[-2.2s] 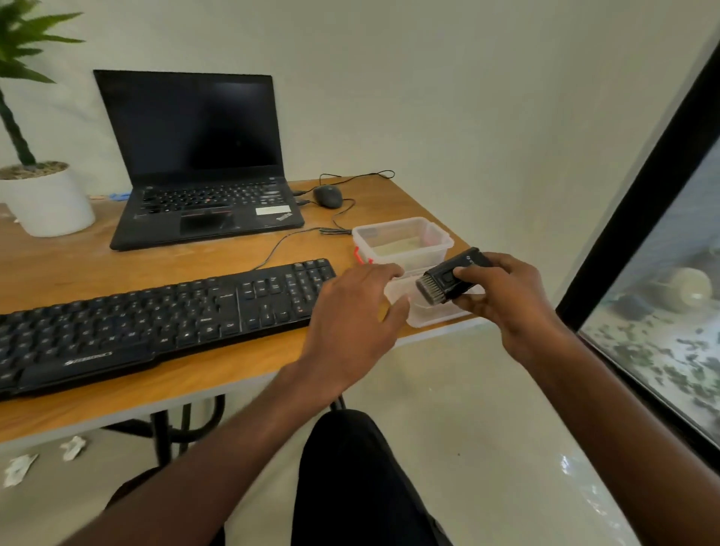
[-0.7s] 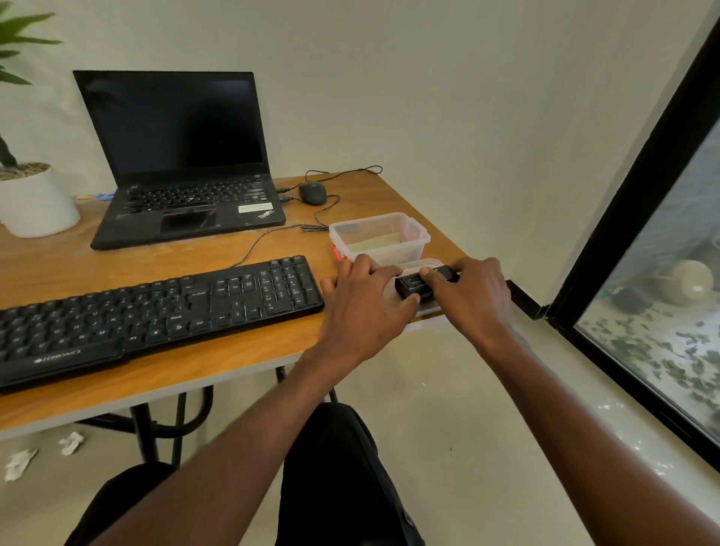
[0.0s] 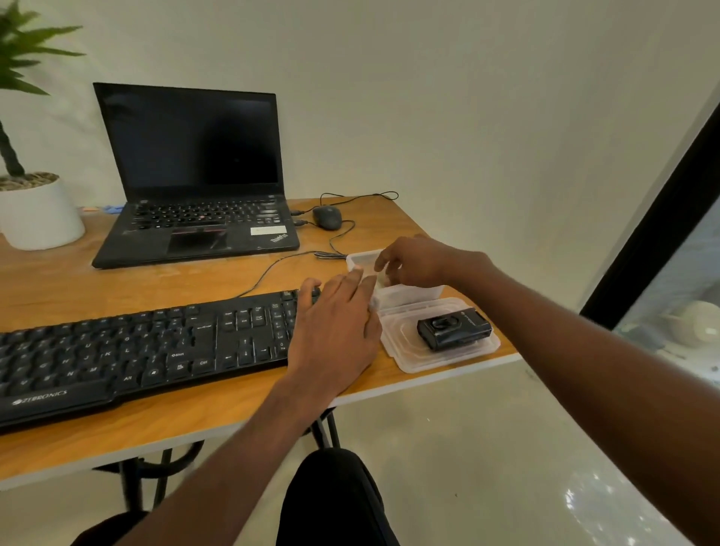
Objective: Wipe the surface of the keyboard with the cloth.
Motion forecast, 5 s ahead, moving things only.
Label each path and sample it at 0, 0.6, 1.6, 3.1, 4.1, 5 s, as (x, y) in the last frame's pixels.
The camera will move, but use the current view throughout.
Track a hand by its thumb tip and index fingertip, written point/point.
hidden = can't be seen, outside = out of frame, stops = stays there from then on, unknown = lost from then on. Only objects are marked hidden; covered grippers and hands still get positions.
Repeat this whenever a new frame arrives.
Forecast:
beige cloth: (382, 279) (385, 256) (42, 330) (14, 329) outside outside
left hand: (372, 304)/(368, 271) (374, 304)/(369, 266) (18, 261)/outside outside outside outside
right hand: (391, 278)/(380, 272) (379, 244)/(388, 232) (42, 308)/(74, 235) (25, 331)/(42, 306) outside outside

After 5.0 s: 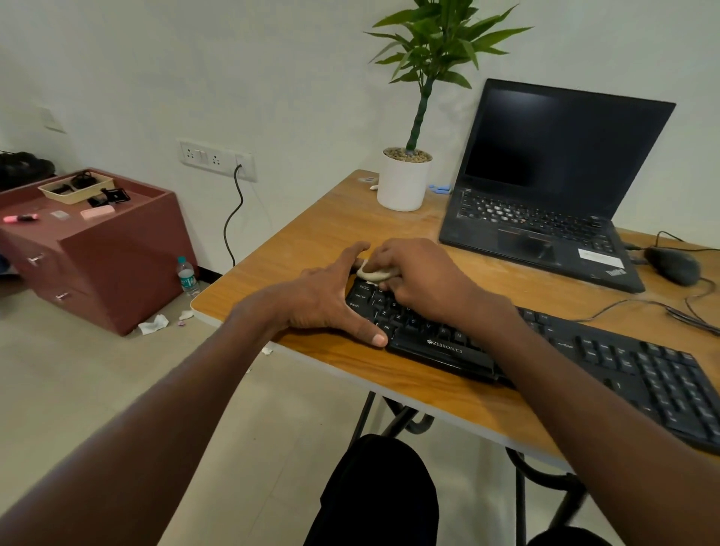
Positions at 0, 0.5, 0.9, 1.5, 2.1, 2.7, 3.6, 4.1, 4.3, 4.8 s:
beige cloth: (375, 274) (407, 272) (396, 272) (377, 268) (381, 270) (374, 259) (367, 274) (380, 278) (404, 282) (405, 284)
right hand: (389, 284)/(369, 271) (414, 270)/(398, 262) (397, 273)/(385, 265) (378, 265)/(375, 259) (386, 265)/(382, 254) (380, 260)/(380, 245) (376, 275)/(359, 268) (392, 283)/(373, 278) (419, 288)/(399, 283) (415, 286)/(398, 280)

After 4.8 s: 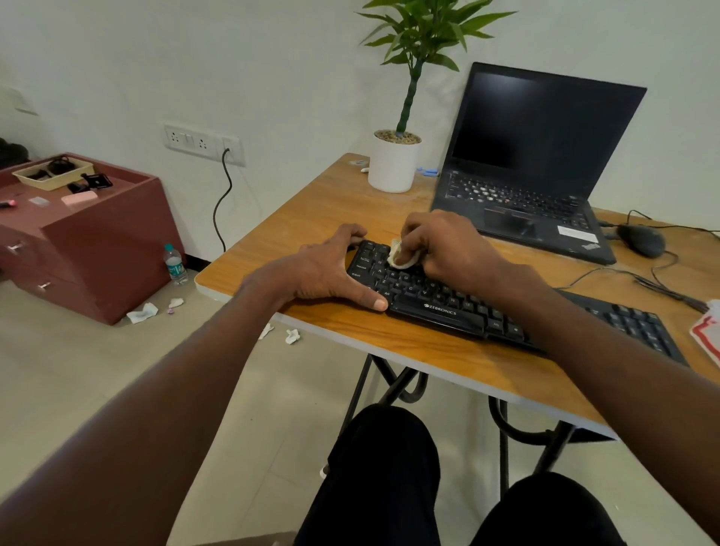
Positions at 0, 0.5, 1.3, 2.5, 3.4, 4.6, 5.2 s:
beige cloth: (401, 258) (411, 257) (414, 261) (441, 245) (427, 259) (406, 264) (423, 263)
left hand: (386, 306)/(369, 233) (386, 305)/(369, 233) (386, 306)/(370, 232) (402, 311)/(384, 226) (405, 311)/(383, 228) (405, 311)/(382, 230) (406, 311)/(384, 233)
right hand: (410, 259)/(394, 254) (426, 260)/(407, 255) (422, 263)/(408, 254) (449, 249)/(437, 237) (446, 270)/(428, 257) (430, 273)/(400, 261) (431, 270)/(414, 258)

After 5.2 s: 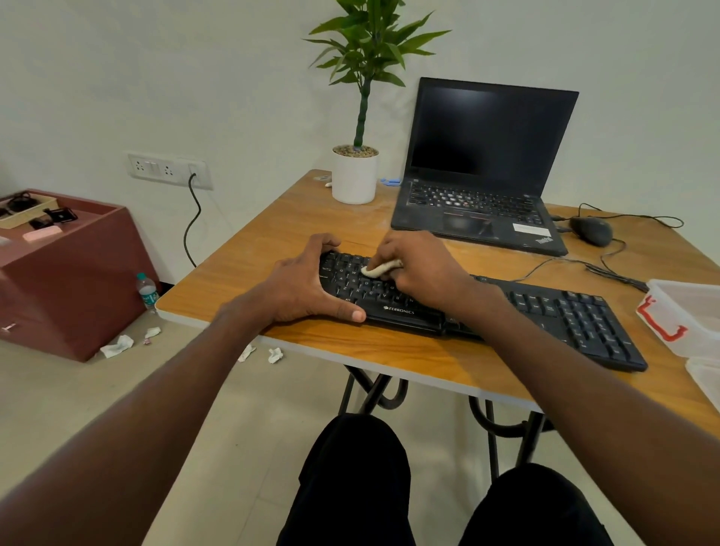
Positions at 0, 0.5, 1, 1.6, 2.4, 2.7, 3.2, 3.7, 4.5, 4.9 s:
beige cloth: (381, 269) (417, 263) (418, 256) (404, 257) (427, 269) (418, 270) (423, 276) (413, 266) (422, 278) (445, 275)
left hand: (364, 316)/(343, 244) (364, 313)/(344, 241) (393, 299)/(366, 249) (379, 273)/(362, 255) (369, 272)/(361, 255) (368, 271)/(361, 255) (369, 271)/(362, 255) (369, 271)/(361, 258) (368, 269)/(360, 252) (369, 269)/(360, 251)
right hand: (390, 275)/(373, 265) (419, 272)/(404, 260) (424, 261)/(408, 252) (413, 261)/(392, 255) (429, 268)/(412, 262) (423, 270)/(405, 264) (438, 274)/(417, 271) (423, 266)/(413, 261) (435, 279)/(413, 270) (448, 273)/(433, 268)

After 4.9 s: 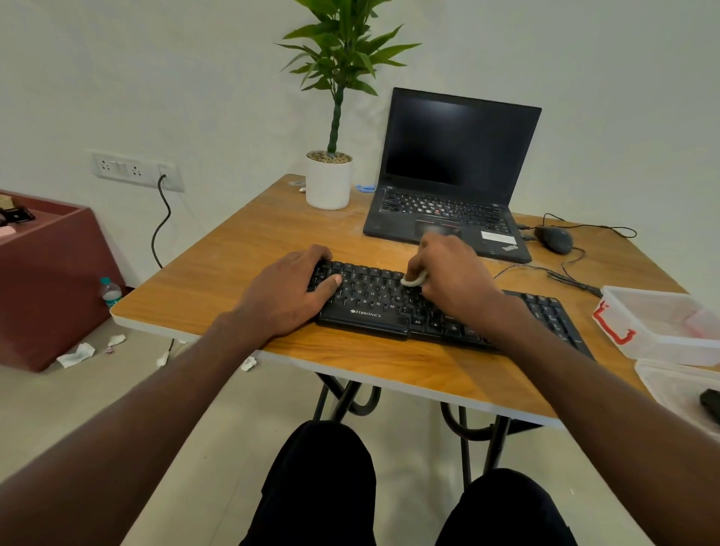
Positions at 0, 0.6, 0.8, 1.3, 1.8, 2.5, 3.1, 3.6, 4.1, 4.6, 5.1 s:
beige cloth: (413, 280) (423, 269) (412, 271) (396, 270) (410, 281) (424, 285) (442, 276) (440, 270) (452, 282) (468, 281) (455, 293)
left hand: (337, 274)/(330, 256) (335, 275)/(329, 258) (336, 274)/(329, 260) (336, 274)/(329, 258) (335, 275)/(329, 259) (335, 275)/(329, 260) (337, 276)/(330, 262) (335, 276)/(331, 261) (354, 268)/(341, 254) (419, 291)/(400, 276) (418, 291)/(402, 273)
right hand: (415, 278)/(401, 274) (429, 275)/(411, 262) (420, 278)/(403, 269) (407, 272)/(393, 268) (420, 281)/(404, 275) (435, 286)/(420, 287) (439, 283)/(423, 272) (442, 275)/(426, 264) (452, 287)/(434, 277) (466, 283)/(452, 271) (463, 291)/(444, 277)

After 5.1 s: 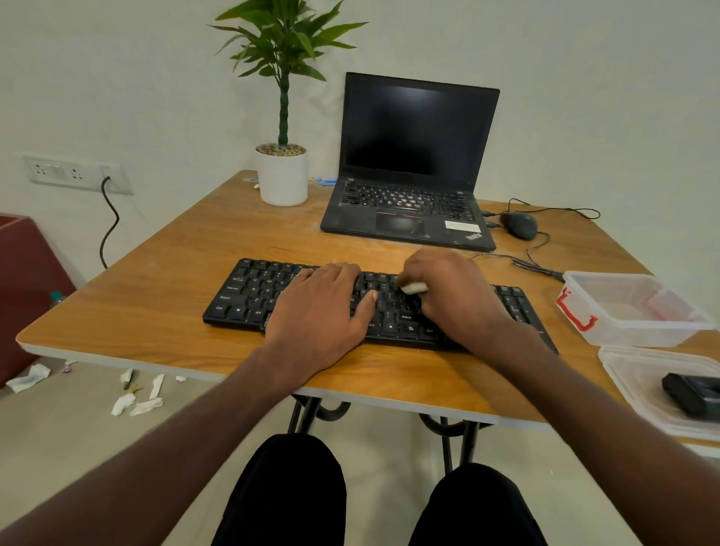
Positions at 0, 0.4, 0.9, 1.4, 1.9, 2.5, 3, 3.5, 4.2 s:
beige cloth: (414, 288) (414, 282) (443, 271) (461, 285) (465, 282) (484, 295) (499, 290) (507, 296) (531, 298)
left hand: (373, 289)/(357, 271) (371, 290)/(357, 273) (370, 290)/(358, 271) (369, 289)/(357, 270) (365, 286)/(358, 272) (412, 289)/(398, 283) stops
right hand: (423, 286)/(401, 272) (426, 283)/(408, 272) (449, 279)/(432, 265) (476, 287)/(459, 272) (472, 290)/(455, 274) (492, 297)/(476, 289) (505, 299)/(485, 288) (514, 299)/(497, 290) (531, 301)/(524, 286)

